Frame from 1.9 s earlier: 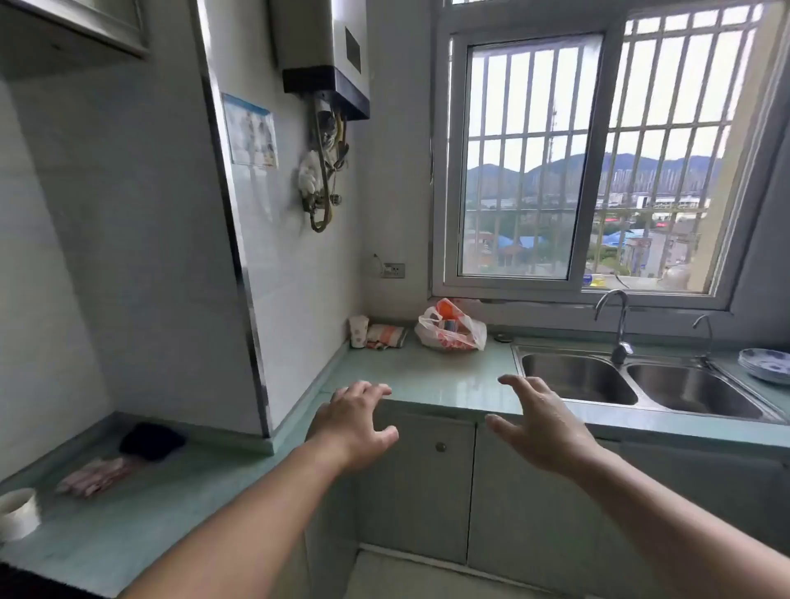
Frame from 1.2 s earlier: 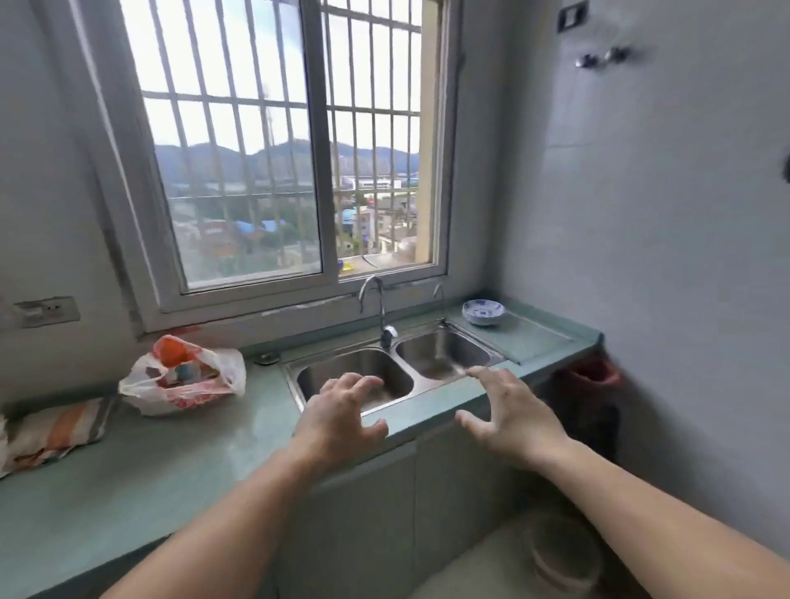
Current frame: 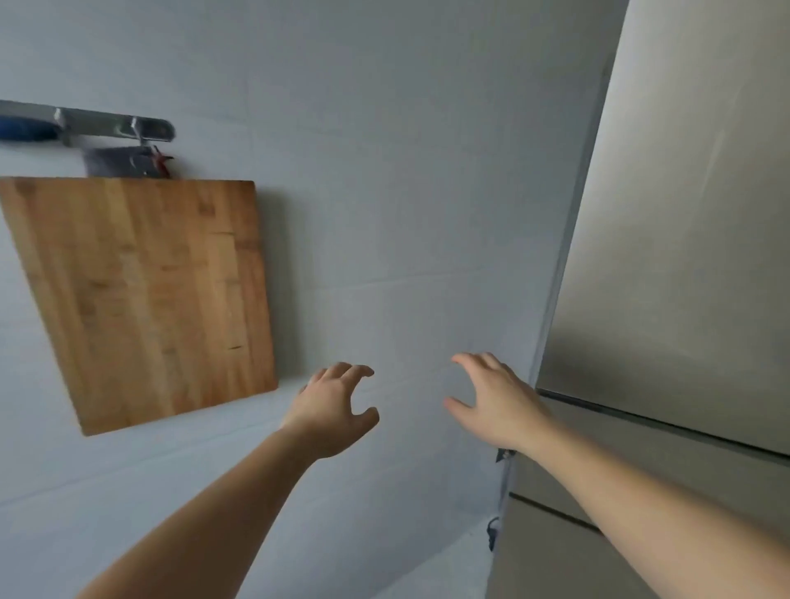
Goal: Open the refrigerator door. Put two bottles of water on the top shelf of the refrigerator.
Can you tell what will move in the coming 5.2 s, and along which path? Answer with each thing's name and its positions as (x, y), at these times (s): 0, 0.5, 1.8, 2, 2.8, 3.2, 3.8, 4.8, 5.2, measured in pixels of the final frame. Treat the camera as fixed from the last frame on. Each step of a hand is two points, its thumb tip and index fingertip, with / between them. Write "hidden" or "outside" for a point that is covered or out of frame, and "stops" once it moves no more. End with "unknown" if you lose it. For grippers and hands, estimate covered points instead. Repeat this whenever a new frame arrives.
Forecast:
upper refrigerator door: (685, 222) (693, 215) (734, 231) outside outside outside outside outside outside
left hand: (377, 406)/(373, 366) (524, 337)/(517, 317) (592, 332)/(613, 313) (617, 377)/(661, 361) outside outside outside unknown
right hand: (444, 394)/(452, 354) (545, 312)/(545, 291) (617, 344)/(638, 348) (724, 411)/(728, 404) outside outside outside unknown

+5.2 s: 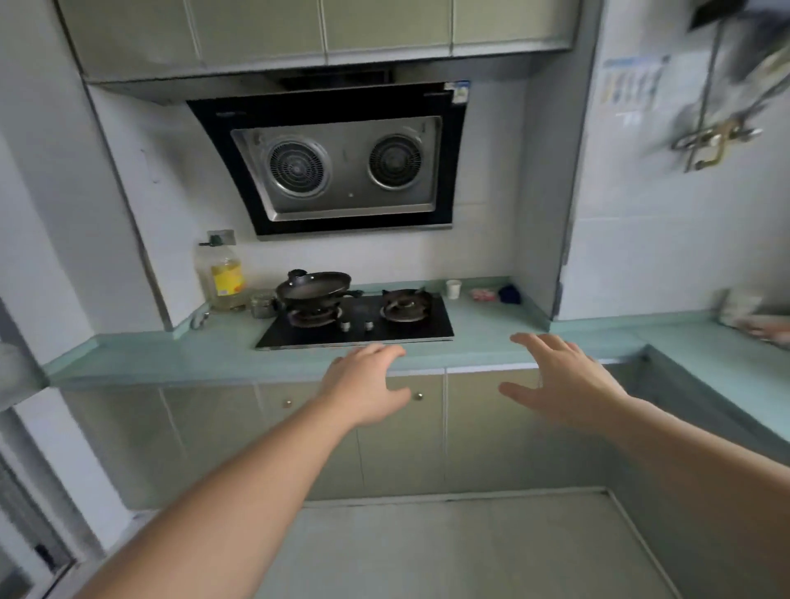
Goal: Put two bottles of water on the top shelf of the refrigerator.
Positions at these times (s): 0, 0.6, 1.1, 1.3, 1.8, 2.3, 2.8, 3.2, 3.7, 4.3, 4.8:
left hand: (412, 387)/(407, 347) (689, 362)/(690, 331) (774, 330)/(784, 310) outside outside outside outside outside outside outside outside
right hand: (496, 381)/(508, 328) outside outside outside outside outside outside outside outside outside outside

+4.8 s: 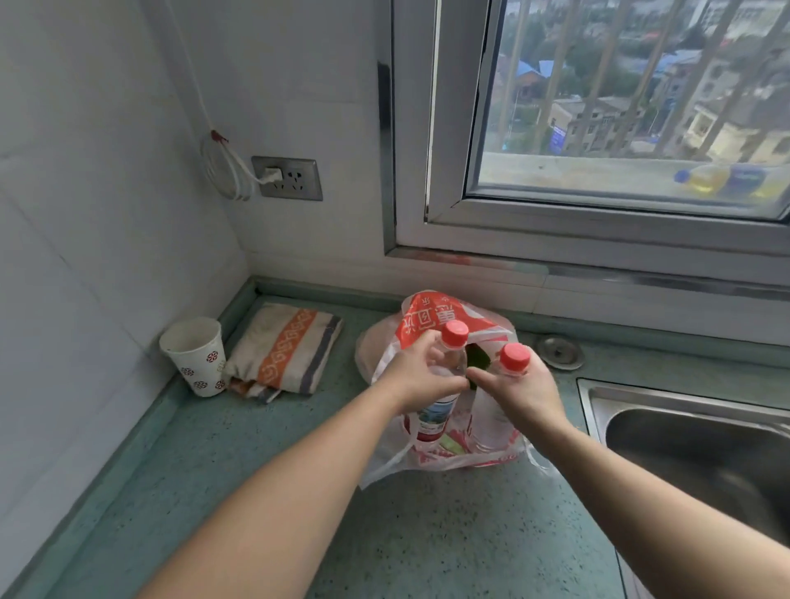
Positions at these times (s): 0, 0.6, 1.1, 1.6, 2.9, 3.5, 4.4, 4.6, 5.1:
water bottle with red cap: (439, 385) (456, 388) (461, 335) hidden hidden hidden hidden hidden hidden
water bottle with red cap: (499, 401) (501, 395) (612, 394) hidden hidden hidden hidden hidden hidden
left hand: (473, 377)/(451, 341) (466, 430)/(447, 373) (497, 346)/(474, 329) unknown
right hand: (462, 373)/(486, 350) (465, 418)/(490, 387) (583, 358)/(584, 353) unknown

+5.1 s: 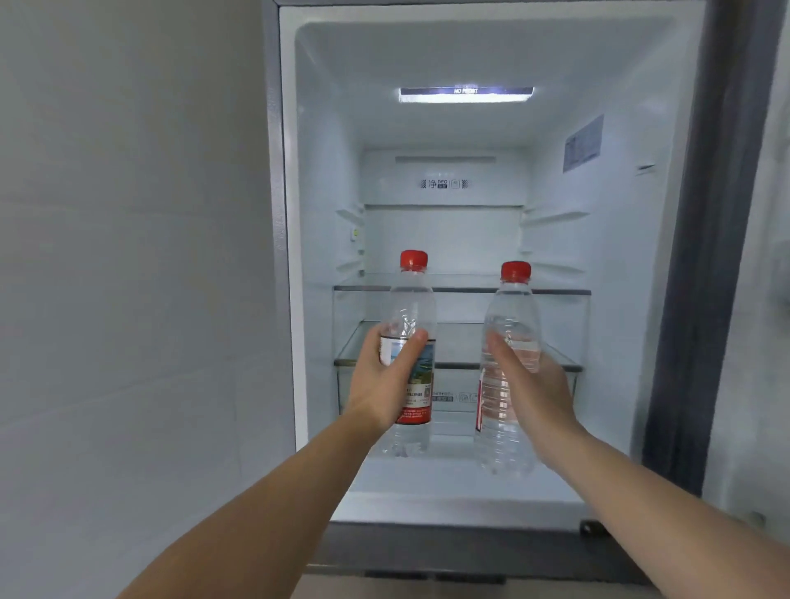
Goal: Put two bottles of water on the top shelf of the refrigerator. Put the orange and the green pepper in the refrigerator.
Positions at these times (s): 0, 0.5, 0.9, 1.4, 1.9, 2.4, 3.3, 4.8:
water bottle with red cap: (409, 356) (414, 223) (437, 218) (478, 224) (515, 226) (518, 223) (518, 223) hidden
water bottle with red cap: (510, 371) (489, 229) (510, 219) (515, 225) (539, 225) (541, 225) (526, 223) hidden
left hand: (422, 331)/(413, 329) (427, 201)/(416, 208) (456, 204)/(431, 202) (495, 236)/(464, 210) (516, 243)/(503, 219) (517, 229)/(498, 210) (456, 329)/(457, 296) unknown
right hand: (490, 331)/(488, 345) (470, 199)/(477, 220) (489, 195)/(507, 208) (496, 223)/(521, 219) (518, 226)/(533, 219) (526, 224)/(552, 215) (486, 312)/(494, 278) unknown

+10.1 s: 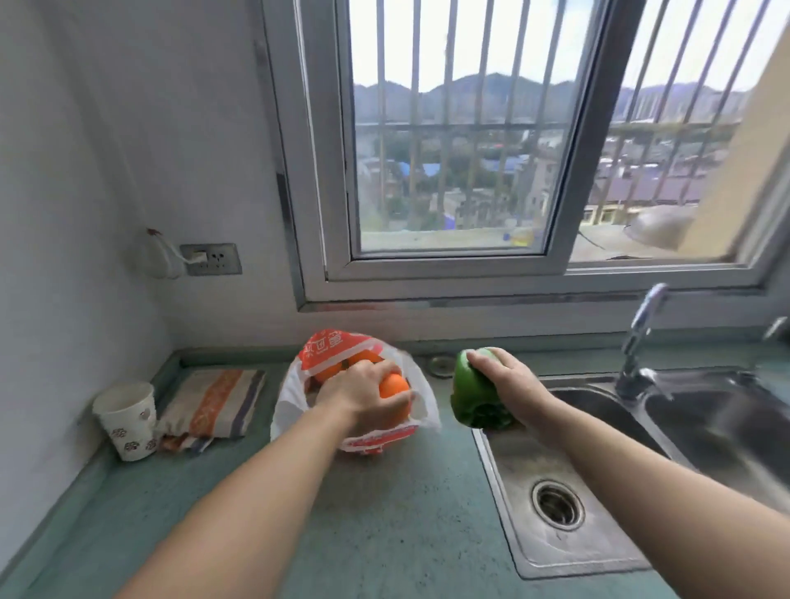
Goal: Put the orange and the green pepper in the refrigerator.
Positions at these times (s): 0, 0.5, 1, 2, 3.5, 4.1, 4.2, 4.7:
orange: (389, 395) outside outside hidden hidden hidden hidden hidden
green bell pepper: (481, 390) outside hidden hidden hidden hidden hidden hidden
left hand: (416, 388)/(403, 370) outside unknown
right hand: (467, 351)/(466, 358) outside unknown

